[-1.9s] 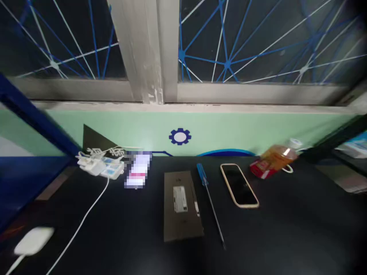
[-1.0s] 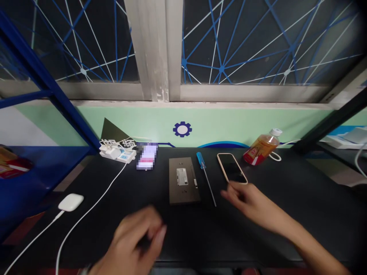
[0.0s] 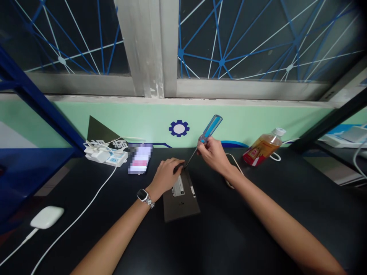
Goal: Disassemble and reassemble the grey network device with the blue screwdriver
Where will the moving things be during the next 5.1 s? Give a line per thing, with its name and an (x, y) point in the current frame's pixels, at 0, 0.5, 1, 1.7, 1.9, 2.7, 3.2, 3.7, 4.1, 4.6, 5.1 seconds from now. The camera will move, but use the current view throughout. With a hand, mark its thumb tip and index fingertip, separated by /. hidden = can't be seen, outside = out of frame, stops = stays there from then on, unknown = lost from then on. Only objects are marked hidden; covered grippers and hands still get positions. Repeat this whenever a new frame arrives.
blue-handled screwdriver: (201, 144) (200, 143) (198, 144) (194, 142) (195, 143) (187, 141) (188, 141) (192, 142) (189, 142) stops
left hand: (182, 167)/(186, 162) (182, 167)/(186, 162) (181, 167)/(186, 162) (189, 164)/(194, 160) (190, 164)/(193, 165) (190, 165)/(191, 165) (190, 164)/(193, 164) (190, 165)/(193, 164) (190, 165)/(189, 165) (191, 163)/(193, 163) (187, 165)/(193, 162)
right hand: (199, 145)/(200, 148) (198, 145)/(201, 149) (196, 147)/(200, 150) (190, 146)/(195, 150) (193, 148)/(193, 147) (245, 177)/(243, 180) (246, 176)/(244, 179) (195, 157)/(195, 152) (186, 152)/(189, 152) (187, 153)/(184, 153) (187, 155)/(184, 156)

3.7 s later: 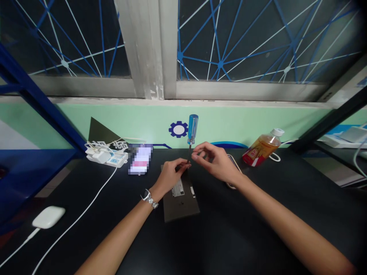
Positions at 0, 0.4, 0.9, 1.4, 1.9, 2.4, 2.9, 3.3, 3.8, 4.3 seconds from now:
right hand: (194, 158)/(194, 153) (186, 153)/(188, 152) (187, 154)/(183, 154) (186, 156)/(184, 156) (183, 158)/(181, 156) (186, 158)/(187, 159) (187, 157)/(181, 155) (185, 158)/(184, 159) (187, 157)/(182, 152) (186, 157)/(183, 155)

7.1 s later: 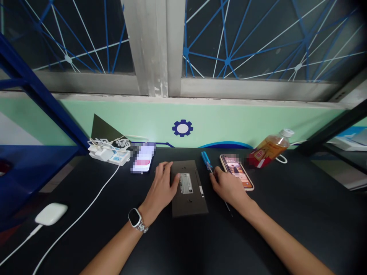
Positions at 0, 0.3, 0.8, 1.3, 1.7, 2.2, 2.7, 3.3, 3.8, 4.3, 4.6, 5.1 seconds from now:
blue-handled screwdriver: (214, 179) (204, 155) (204, 155) (204, 155) (204, 155) (204, 155) (204, 155) (204, 155) (213, 171) (208, 150) (204, 135) (201, 137)
grey network device with circuit board: (188, 188) (188, 187) (185, 172) (194, 189) (193, 187) (188, 186) (188, 193) (187, 194) stops
grey metal device cover: hidden hidden hidden (196, 182) (196, 185) (218, 163) (181, 151) stops
left hand: (179, 175)/(176, 162) (176, 176)/(172, 178) (178, 172)/(173, 161) (174, 166)/(178, 175) (179, 171)/(180, 173) (176, 170)/(174, 175) (176, 181)/(174, 176) (178, 170)/(177, 162) (189, 166)/(194, 165) (187, 166)/(193, 164) stops
right hand: (212, 174)/(216, 178) (207, 175)/(212, 176) (199, 182)/(200, 161) (213, 188)/(207, 183) (208, 173)/(207, 174) (224, 158)/(221, 165) (190, 156)/(189, 155) (202, 160)/(207, 159) (209, 167)/(209, 162) (204, 149)/(204, 134) (200, 141)/(201, 125) (196, 143)/(199, 133)

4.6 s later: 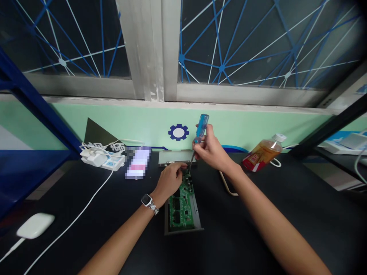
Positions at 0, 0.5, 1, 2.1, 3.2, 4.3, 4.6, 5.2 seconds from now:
left hand: (179, 170)/(188, 166) (180, 170)/(188, 168) (181, 170)/(187, 168) (188, 167)/(191, 167) (188, 166)/(192, 165) (191, 165)/(190, 165) (192, 166)/(192, 169) (189, 166)/(190, 167)
right hand: (195, 146)/(196, 130) (191, 149)/(194, 138) (189, 148)/(192, 137) (185, 144)/(197, 147) (183, 156)/(190, 156) (184, 156)/(183, 156) (184, 158)/(183, 158) (187, 156)/(185, 157)

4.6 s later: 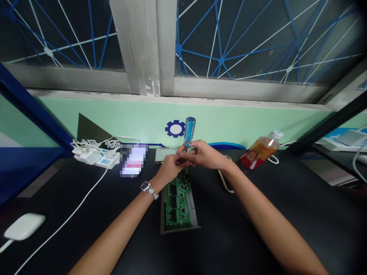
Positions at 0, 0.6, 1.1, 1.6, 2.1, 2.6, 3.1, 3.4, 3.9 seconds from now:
blue-handled screwdriver: (187, 144) (186, 142) (187, 143) (186, 142) (186, 143) (185, 142) (188, 143) (185, 142) (208, 144)
left hand: (189, 163)/(189, 166) (185, 163)/(187, 165) (188, 163)/(189, 167) (185, 163)/(187, 165) (187, 163)/(187, 167) (184, 163)/(185, 164) (189, 164)/(190, 166) (182, 164)/(185, 163) (169, 175)/(172, 173)
right hand: (180, 155)/(179, 156) (184, 153)/(181, 154) (181, 155)/(183, 156) (185, 155)/(181, 154) (181, 155)/(181, 155) (183, 155)/(180, 154) (183, 156)/(185, 156) (184, 155)/(182, 155) (198, 150)/(197, 154)

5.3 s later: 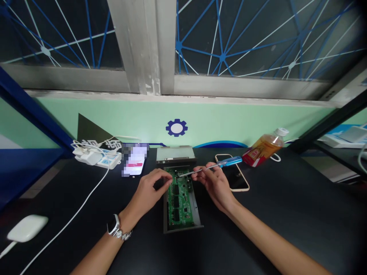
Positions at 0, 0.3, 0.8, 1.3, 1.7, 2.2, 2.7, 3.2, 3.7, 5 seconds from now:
blue-handled screwdriver: (211, 167) (210, 167) (219, 163) (215, 166) (213, 157) (181, 142) (178, 143) (175, 143) stops
grey network device with circuit board: (181, 199) (181, 199) (181, 199) (181, 199) (182, 199) (189, 199) stops
small screw: (178, 176) (175, 182) (155, 170) (151, 175) stops
left hand: (170, 180)/(172, 180) (171, 183)/(174, 183) (154, 173)/(156, 173) (150, 174)/(153, 175) (167, 180)/(175, 168) (171, 181)/(177, 166) (171, 180)/(178, 166) (176, 163)/(181, 160) (177, 163)/(181, 161) (175, 175)/(178, 165)
right hand: (206, 167)/(209, 168) (204, 168)/(207, 168) (211, 163)/(214, 165) (206, 166)/(209, 167) (207, 156)/(207, 159) (176, 148)/(176, 153) (173, 150)/(174, 156) (171, 151)/(175, 156) (169, 144)/(183, 147) (173, 146)/(175, 149)

